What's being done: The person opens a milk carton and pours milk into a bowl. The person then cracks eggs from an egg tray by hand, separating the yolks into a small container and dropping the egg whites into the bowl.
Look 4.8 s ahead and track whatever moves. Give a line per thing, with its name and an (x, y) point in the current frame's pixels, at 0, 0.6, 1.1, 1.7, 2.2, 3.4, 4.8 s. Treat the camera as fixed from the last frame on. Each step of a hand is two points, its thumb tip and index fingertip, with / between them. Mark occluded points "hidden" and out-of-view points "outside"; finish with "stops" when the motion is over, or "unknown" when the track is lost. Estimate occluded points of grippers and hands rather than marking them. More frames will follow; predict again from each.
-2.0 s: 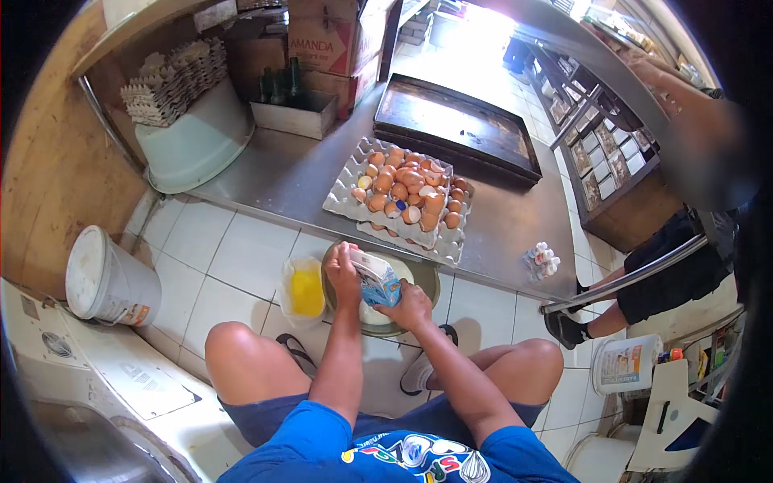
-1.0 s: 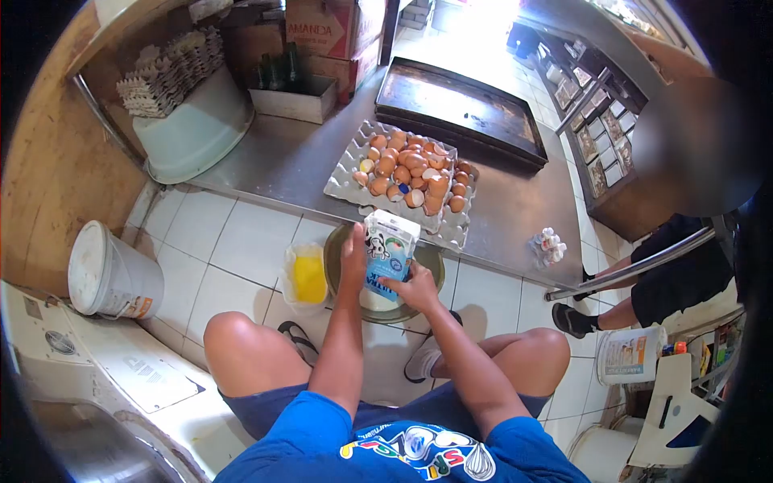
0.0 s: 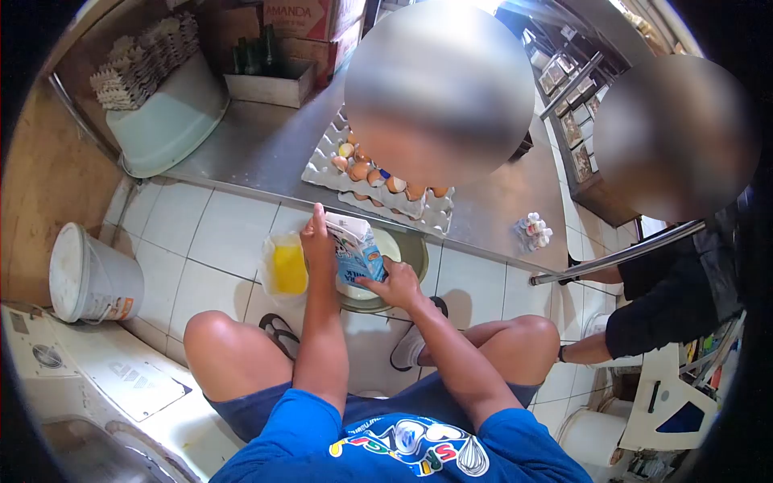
blue and white milk carton: (356, 251) (360, 228) (354, 238) (355, 240) (359, 240) (361, 267) (365, 265)
left hand: (317, 210)/(330, 217) (339, 224)/(344, 234) (332, 222)/(343, 218) (343, 226)/(344, 222) (349, 249)/(346, 248) (305, 251)/(303, 250) (289, 247)/(293, 249)
right hand: (361, 281)/(381, 272) (360, 273)/(377, 266) (366, 265)/(381, 266) (367, 271)/(382, 268) (366, 274)/(388, 277) (380, 280)/(388, 271) (391, 290)/(399, 285)

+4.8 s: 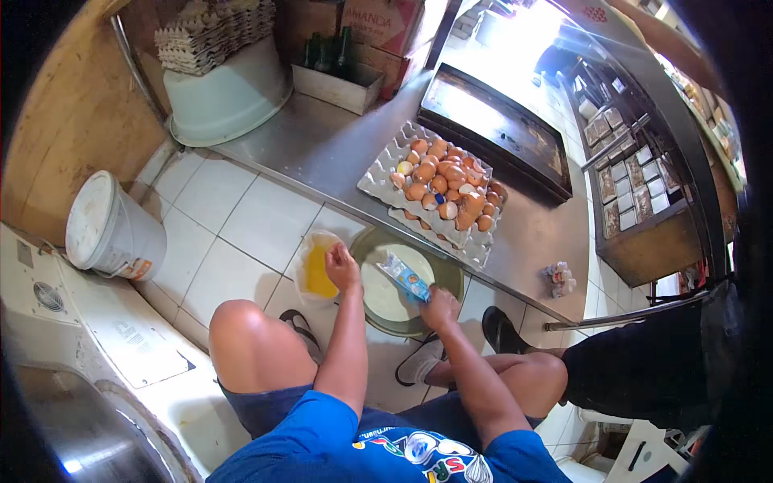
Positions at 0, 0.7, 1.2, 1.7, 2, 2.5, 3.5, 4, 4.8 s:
blue and white milk carton: (406, 278) (430, 157) (408, 159) (320, 134) stops
cardboard tray of empty eggshells: (428, 181) (428, 181) (428, 181) (428, 181) (430, 183) (428, 166) (346, 153) stops
brown egg: hidden hidden hidden hidden hidden (460, 237) (460, 237) (465, 238) (482, 267)
left hand: (340, 246)/(341, 248) (351, 253)/(353, 249) (368, 247)/(367, 236) (367, 187)/(352, 185) (373, 151)/(367, 165) (369, 148)/(358, 156) (286, 177)/(278, 182) (408, 320)/(402, 321) (448, 246)/(448, 245)
right hand: (425, 307)/(433, 303) (446, 174)/(433, 189) (421, 171)/(429, 183) (505, 186)/(493, 191) (497, 184)/(483, 188) (488, 159)/(469, 164) (472, 185)/(473, 183) (461, 245)/(464, 234) (488, 262)/(492, 265)

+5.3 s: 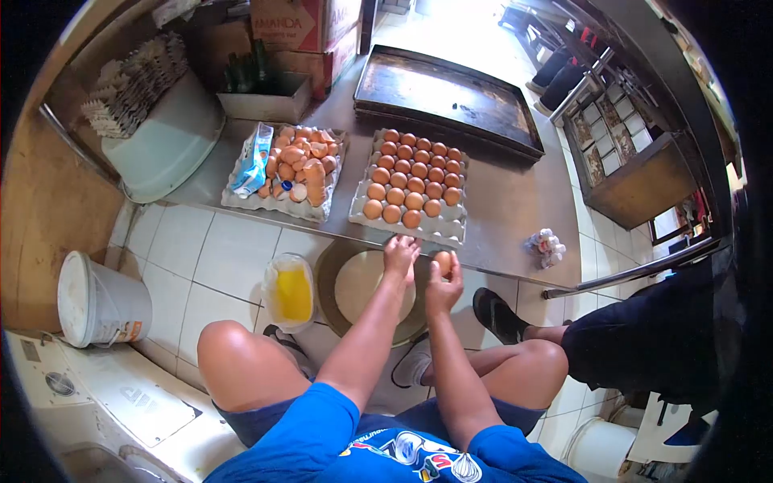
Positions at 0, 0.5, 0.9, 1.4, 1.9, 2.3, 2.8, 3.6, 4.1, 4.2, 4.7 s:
brown egg: (443, 261) (420, 246) (402, 262) (384, 288) (392, 293) (380, 280) (319, 161) hidden hidden hidden hidden
brown egg: (391, 214) (391, 214) (391, 214) (391, 214) (391, 214) (391, 214) (391, 210) (390, 205) (414, 237) (414, 244) (415, 244)
left hand: (408, 238)/(409, 232) (359, 254)/(360, 248) (380, 270)/(383, 253) (381, 294)/(385, 279) (370, 297)/(365, 287) (375, 273)/(373, 266) (335, 244)/(335, 236) (324, 234)/(316, 226) (330, 242)/(322, 233) (332, 243)/(324, 234) (353, 251)/(349, 241)
right hand: (440, 265)/(456, 254) (414, 252)/(429, 235) (408, 262)/(412, 251) (387, 289)/(386, 284) (395, 302)/(402, 289) (386, 281)/(387, 274) (327, 169)/(331, 156) (392, 208)/(390, 198) (404, 240)/(417, 229) (405, 248)/(419, 237) (410, 252)/(421, 237)

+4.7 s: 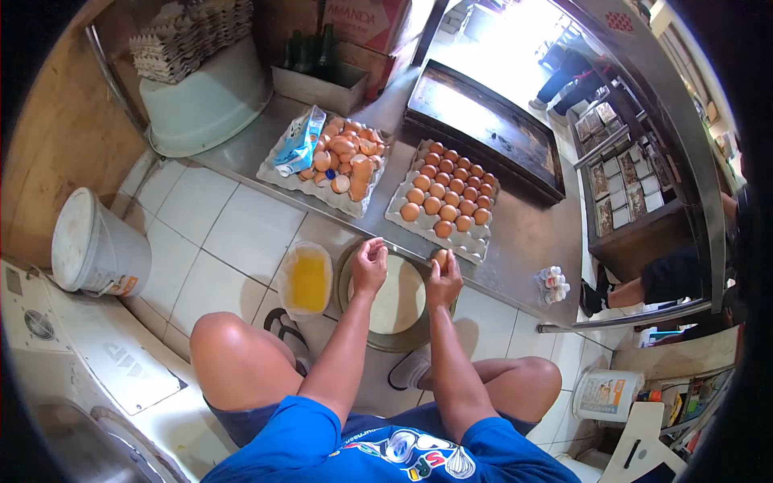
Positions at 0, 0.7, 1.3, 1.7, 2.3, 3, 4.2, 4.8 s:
brown egg: (441, 257) (410, 276) (403, 289) (410, 287) (399, 258) hidden hidden hidden
brown egg: (409, 211) (409, 211) (409, 211) (409, 211) (409, 211) (409, 211) (435, 260) (426, 266)
left hand: (384, 252)/(381, 242) (405, 284)/(411, 269) (402, 294)/(403, 287) (391, 292)/(392, 282) (384, 250)/(384, 244) (335, 221)/(330, 211) (367, 237)/(364, 226) (402, 266)/(406, 250)
right hand: (437, 264)/(450, 252) (419, 279)/(416, 273) (407, 296)/(405, 287) (415, 300)/(411, 284) (403, 263)/(401, 249) (395, 179)/(394, 169) (433, 264)/(450, 251) (433, 268)/(434, 260)

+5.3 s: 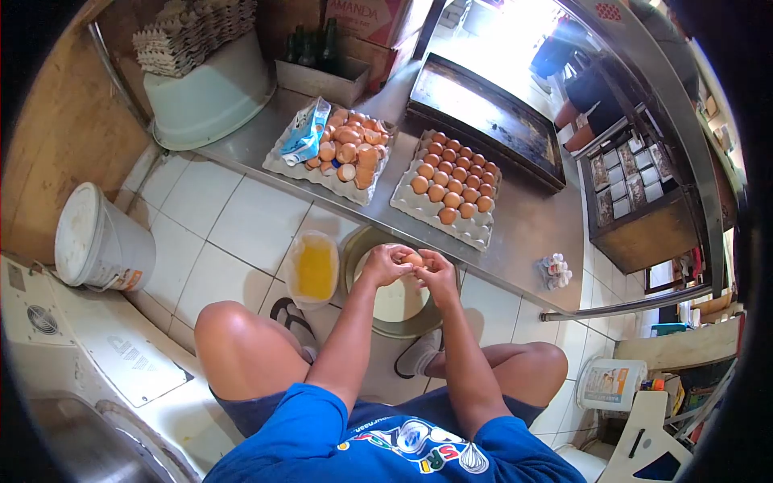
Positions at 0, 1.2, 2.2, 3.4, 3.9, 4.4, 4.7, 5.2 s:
brown egg: (448, 215) (448, 215) (448, 215) (445, 244) (428, 253) (414, 257) (417, 262) (421, 267)
left hand: (409, 269)/(413, 253) (401, 244)/(398, 238) (364, 223)/(366, 218) (375, 230)/(376, 225) (414, 256)/(420, 241) (409, 263)/(412, 252) (411, 267)/(412, 256) (391, 264)/(389, 259)
right hand: (418, 268)/(419, 255) (423, 239)/(410, 238) (417, 137)/(416, 139) (435, 246)/(447, 237) (437, 251)/(432, 244) (418, 265)/(419, 251) (417, 273)/(418, 258) (422, 275)/(424, 262)

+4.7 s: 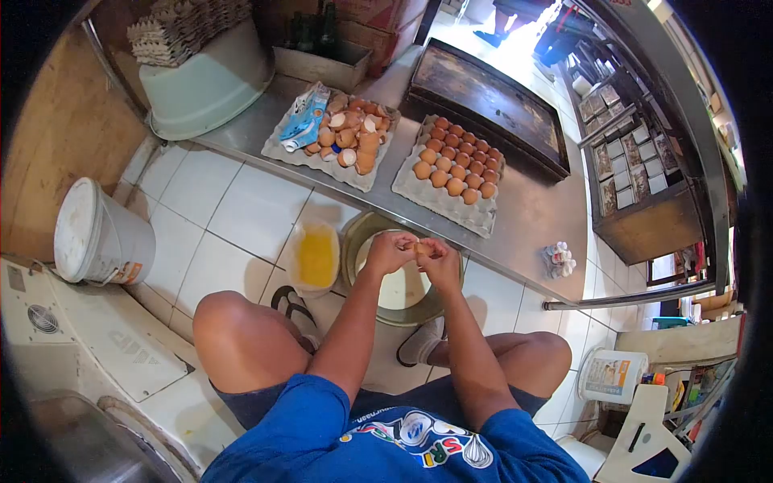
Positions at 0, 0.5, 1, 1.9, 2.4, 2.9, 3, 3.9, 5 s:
brown egg: (419, 249) (424, 254) (404, 200) hidden hidden hidden hidden hidden hidden
brown egg: (422, 170) (422, 170) (422, 170) (422, 170) (431, 163) (442, 227) (445, 227) (411, 243) (407, 219)
left hand: (413, 254)/(415, 243) (393, 251)/(391, 246) (380, 210)/(379, 202) (349, 193)/(347, 186) (364, 201)/(361, 192) (376, 208)/(374, 199) (379, 210)/(377, 201) (410, 250)/(412, 237) (394, 215)/(388, 201)
right hand: (419, 260)/(421, 244) (425, 262)/(427, 249) (418, 195)/(403, 194) (430, 170)/(432, 162) (428, 172)/(436, 160) (439, 232)/(456, 217) (437, 233)/(452, 219) (417, 253)/(418, 237) (419, 224)/(418, 212)

